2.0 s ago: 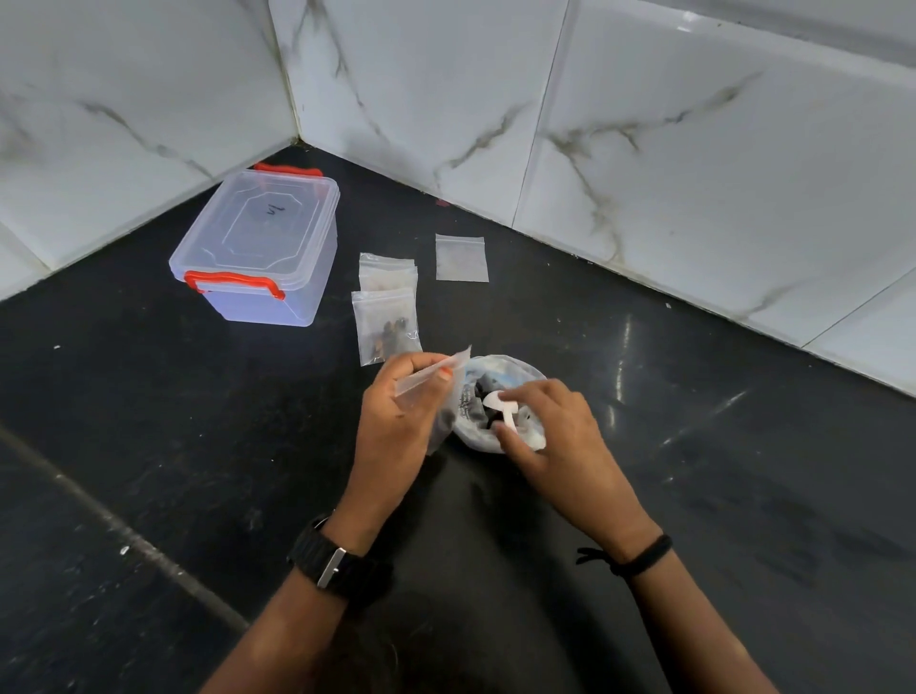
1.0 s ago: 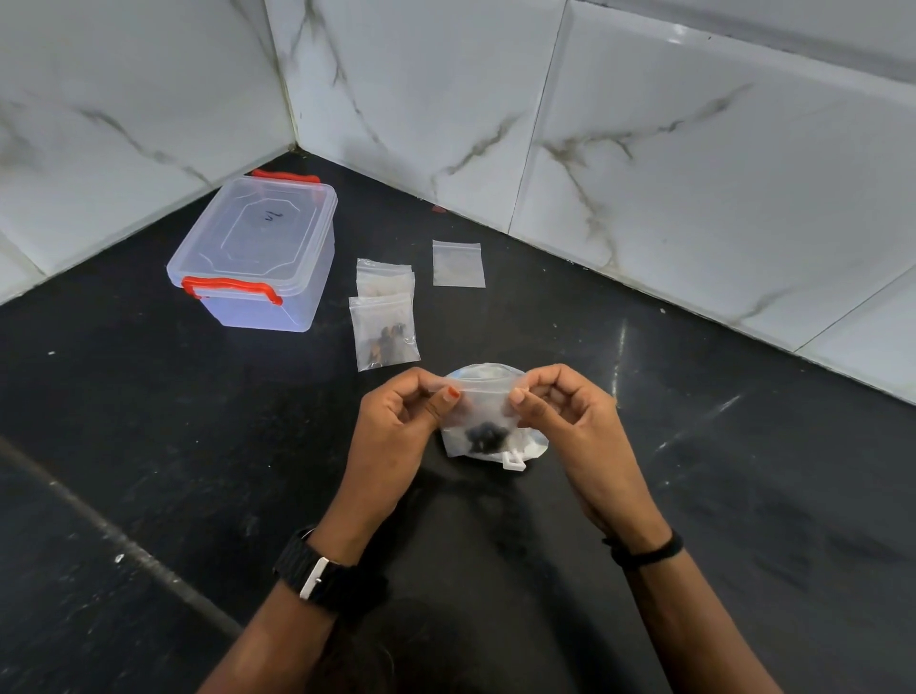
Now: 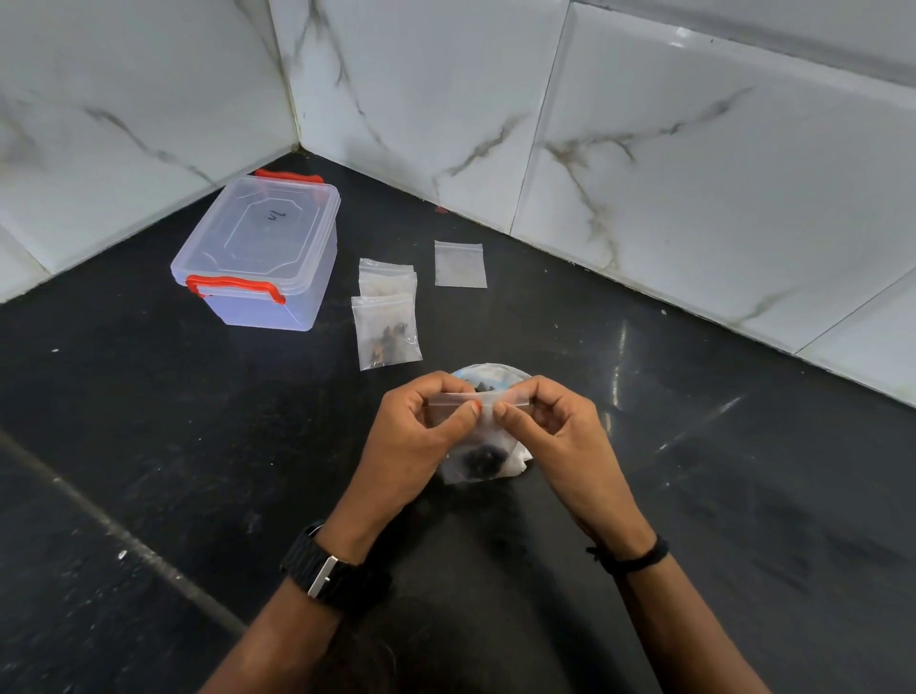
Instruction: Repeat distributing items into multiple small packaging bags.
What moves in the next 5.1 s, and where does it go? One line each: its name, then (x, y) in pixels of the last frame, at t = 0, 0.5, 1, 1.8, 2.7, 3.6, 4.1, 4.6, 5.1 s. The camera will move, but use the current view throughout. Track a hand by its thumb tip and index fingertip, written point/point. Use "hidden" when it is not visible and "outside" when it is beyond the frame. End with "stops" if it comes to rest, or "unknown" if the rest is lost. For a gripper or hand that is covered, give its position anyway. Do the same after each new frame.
small zip bag with dark pieces: (479, 438) (477, 443) (461, 425) (369, 333) (389, 344) stops
small clear zip bag: (459, 265) (459, 265) (459, 265) (459, 265) (459, 265) (464, 262) (461, 285) (489, 323) (470, 322)
left hand: (482, 399)/(484, 397) (484, 402)/(485, 406) (446, 376)/(458, 379) (346, 304)/(335, 287) (396, 331)/(383, 301) (443, 259)/(443, 260) (435, 285)/(464, 260) (457, 334)/(478, 303) (476, 335)/(472, 323)
right hand: (497, 406)/(491, 406) (480, 405)/(477, 406) (497, 382)/(491, 384) (403, 290)/(406, 300) (417, 330)/(415, 315) (483, 268)/(485, 258) (487, 262)/(497, 233) (505, 312)/(509, 320) (474, 349)/(468, 339)

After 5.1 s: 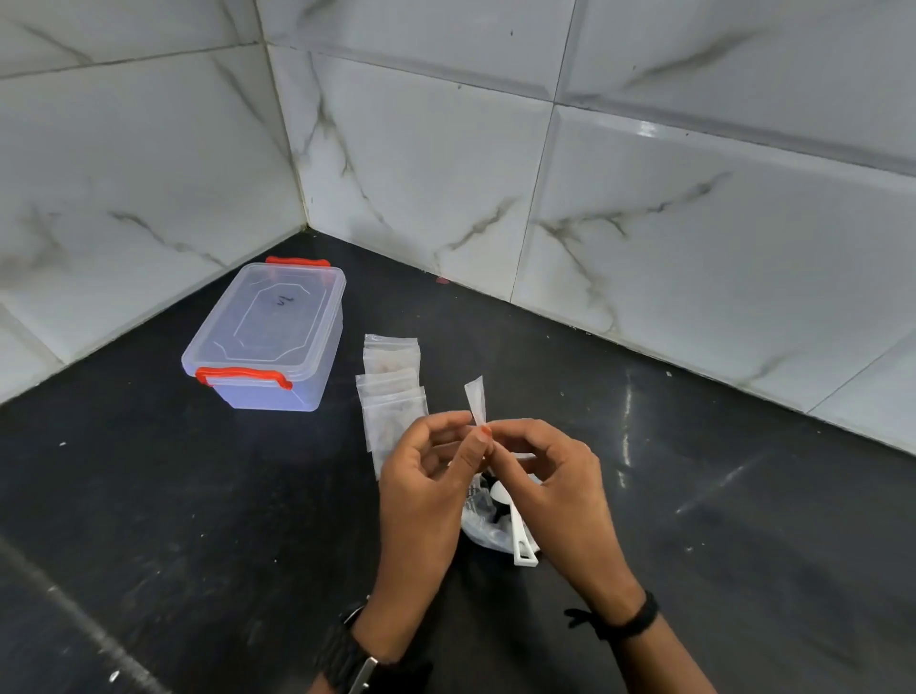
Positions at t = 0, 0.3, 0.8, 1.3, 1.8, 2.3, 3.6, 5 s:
small clear zip bag: (477, 412) (488, 415) (476, 425) (475, 427) (480, 429) (490, 437) (483, 483) (459, 500)
white plastic measuring spoon: (515, 518) (515, 518) (515, 518) (515, 518) (515, 518) (515, 518) (515, 518) (525, 488)
left hand: (483, 430)/(478, 414) (477, 436)/(482, 427) (474, 446)/(485, 435) (480, 447)/(490, 446) (470, 444)/(485, 444) (485, 457)/(486, 439) (520, 496)/(492, 420) (494, 503)/(451, 471)
right hand: (482, 441)/(475, 429) (487, 451)/(480, 434) (487, 453)/(481, 440) (487, 458)/(482, 447) (484, 463)/(484, 461) (490, 466)/(490, 466) (473, 484)/(484, 462) (525, 491)/(516, 485)

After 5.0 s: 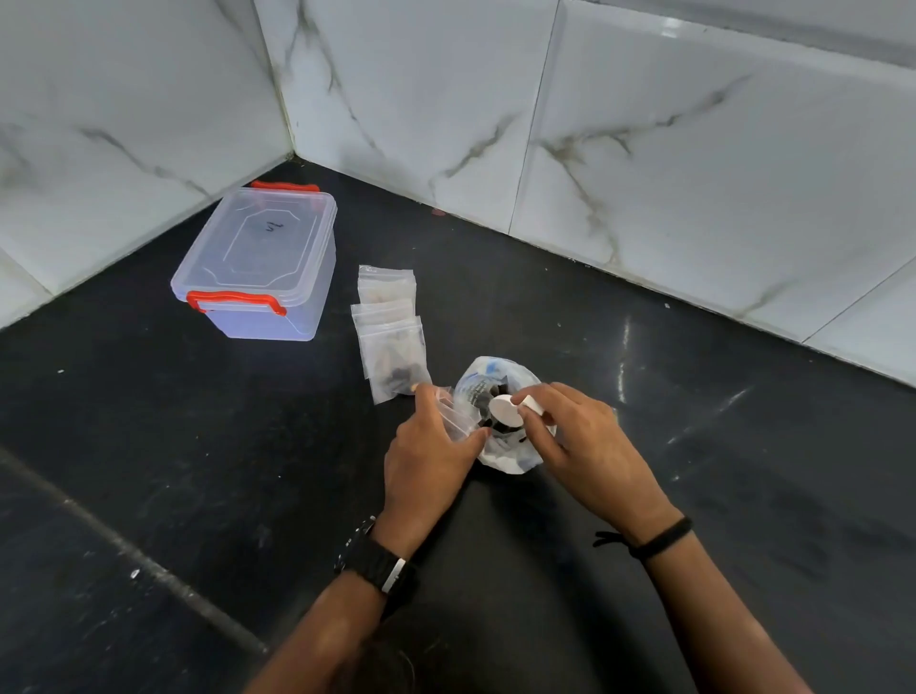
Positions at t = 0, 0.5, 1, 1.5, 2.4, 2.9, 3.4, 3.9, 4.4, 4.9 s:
small clear zip bag: (455, 418) (456, 408) (450, 402) (449, 407) (449, 401) (449, 402) (443, 398) (439, 418) (438, 418) (445, 413)
white plastic measuring spoon: (520, 409) (523, 403) (520, 407) (518, 417) (536, 421) (482, 385) (474, 390) (512, 421) (513, 423) (509, 416)
open white and blue plastic pouch: (501, 415) (508, 413) (504, 426) stops
left hand: (490, 422)/(447, 393) (493, 408)/(458, 388) (487, 409)/(462, 389) (490, 415)/(462, 394) (478, 405)/(453, 379) (490, 401)/(457, 375) (481, 390)/(451, 370) (475, 433)/(438, 395) (493, 427)/(439, 395) (477, 423)/(448, 390)
right hand: (520, 407)/(511, 403) (525, 398)/(524, 406) (526, 392)/(528, 412) (539, 394)/(526, 413) (572, 405)/(547, 412) (502, 391)/(491, 375) (498, 418)/(482, 384) (515, 427)/(507, 419) (511, 414)/(515, 429) (509, 417)/(506, 421)

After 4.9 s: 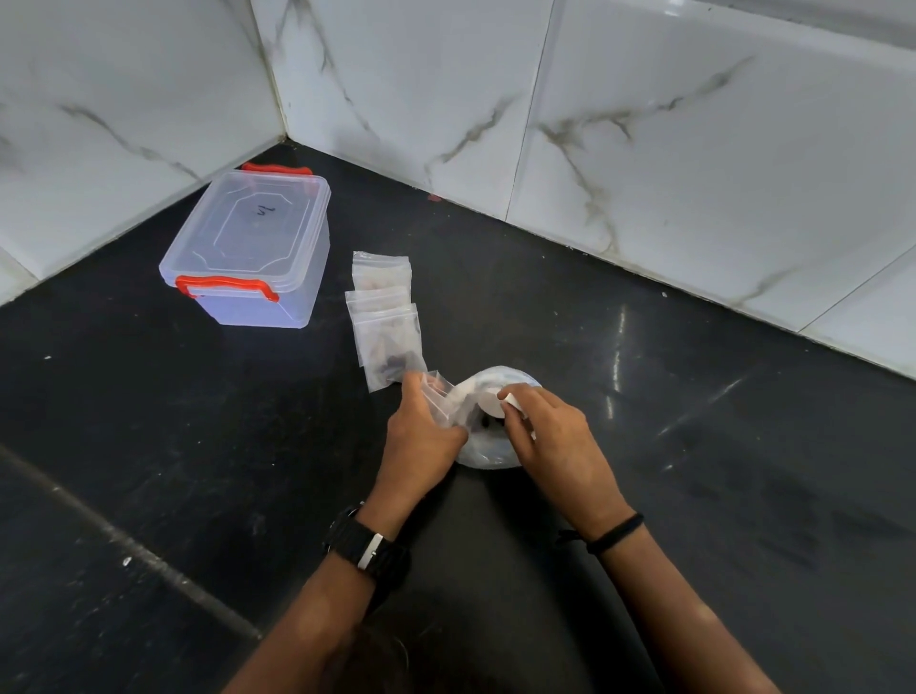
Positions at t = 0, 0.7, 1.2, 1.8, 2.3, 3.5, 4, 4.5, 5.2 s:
white plastic measuring spoon: (505, 403) (494, 408) (510, 394) (514, 406) (522, 399) (477, 388) (455, 398) (474, 389) (515, 402)
left hand: (473, 411)/(444, 378) (477, 393)/(443, 358) (488, 400)/(435, 363) (463, 390)/(438, 367) (468, 393)/(437, 371) (487, 400)/(446, 366) (479, 388)/(436, 358) (477, 395)/(433, 366) (478, 411)/(449, 379)
right hand: (505, 405)/(502, 409) (501, 419)/(486, 409) (516, 391)/(513, 403) (524, 398)/(521, 412) (544, 391)/(529, 398) (493, 389)/(478, 382) (471, 420)/(451, 384) (496, 400)/(480, 379) (509, 392)/(518, 404)

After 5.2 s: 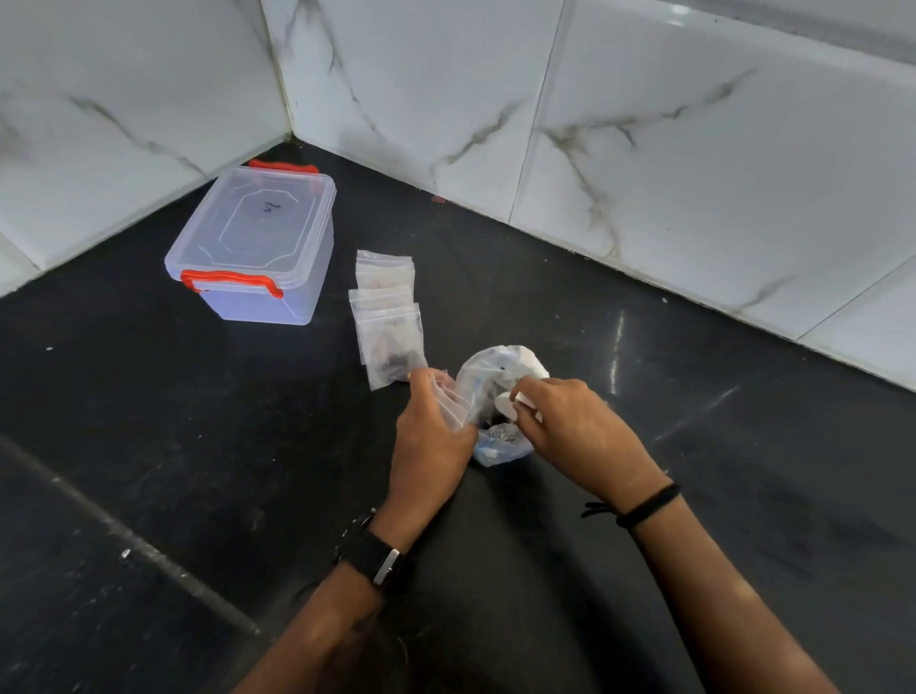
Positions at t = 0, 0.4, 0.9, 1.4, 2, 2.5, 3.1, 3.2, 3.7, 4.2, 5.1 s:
small clear zip bag: (451, 405) (448, 407) (459, 407) (446, 405) (444, 399) (444, 396) (441, 387) (437, 389) (446, 396) stops
white plastic measuring spoon: (517, 402) (514, 398) (524, 396) (526, 401) (538, 404) (495, 369) (483, 381) (522, 372) (512, 407) stops
open white and blue plastic pouch: (499, 403) (510, 405) (511, 411) (507, 417) (506, 414) (506, 414) (506, 414) (506, 414) (506, 414) (508, 413) (499, 424)
left hand: (480, 411)/(452, 378) (491, 406)/(444, 384) (487, 420)/(460, 389) (476, 416)/(454, 387) (477, 409)/(448, 376) (480, 397)/(452, 359) (480, 385)/(446, 366) (478, 391)/(440, 368) (489, 402)/(439, 374) (479, 410)/(450, 372) (477, 403)/(442, 369)
right hand: (511, 393)/(519, 404) (514, 392)/(521, 408) (532, 389)/(530, 403) (546, 384)/(534, 402) (566, 390)/(547, 397) (520, 369)/(505, 358) (506, 407)/(490, 368) (539, 380)/(526, 362) (509, 417)/(498, 396) (515, 410)/(506, 394) (518, 395)/(514, 413)

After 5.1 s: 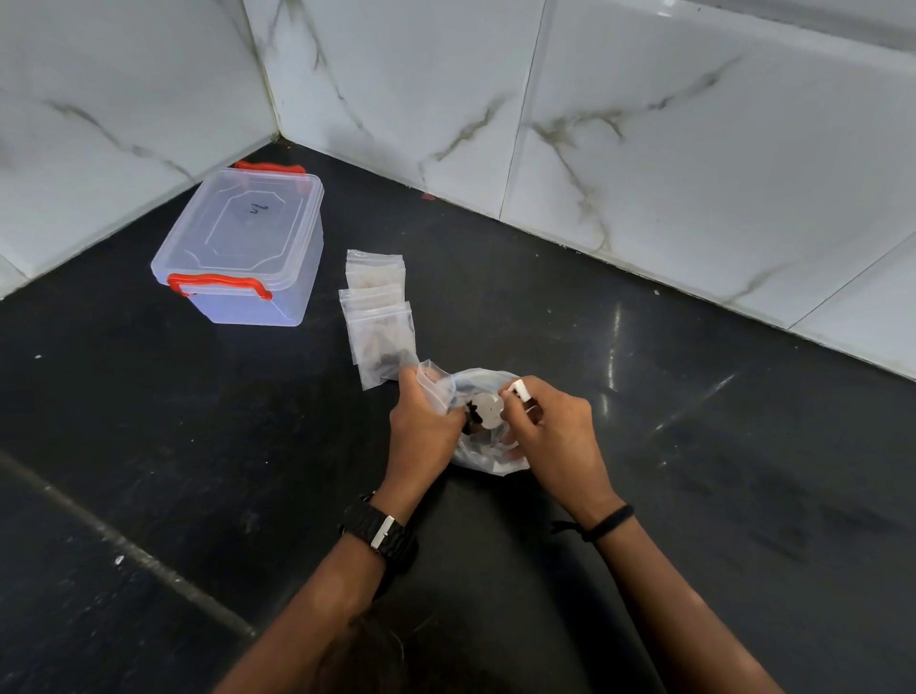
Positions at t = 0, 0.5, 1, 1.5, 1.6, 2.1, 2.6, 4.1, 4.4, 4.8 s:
small clear zip bag: (437, 388) (437, 388) (434, 389) (440, 390) (442, 390) (434, 388) (429, 386) (424, 383) (423, 385) (407, 388)
white plastic measuring spoon: (502, 399) (507, 404) (508, 403) (505, 406) (508, 407) (511, 405) (509, 402) (456, 380) (483, 369) (487, 416)
open white and blue plastic pouch: (488, 421) (487, 427) (489, 424) (489, 431) (490, 431) (488, 430) (484, 424) (466, 421) stops
left hand: (469, 400)/(434, 368) (451, 403)/(442, 375) (465, 395)/(439, 366) (465, 388)/(443, 370) (471, 388)/(445, 369) (473, 396)/(444, 368) (463, 389)/(436, 366) (467, 382)/(422, 348) (462, 380)/(434, 352) (430, 377)/(413, 348)
right hand: (509, 392)/(506, 409) (520, 387)/(515, 409) (526, 388)/(512, 398) (528, 385)/(508, 398) (529, 386)/(511, 395) (532, 385)/(517, 400) (534, 381)/(516, 394) (477, 409)/(455, 364) (503, 378)/(489, 361) (485, 427)/(474, 408)

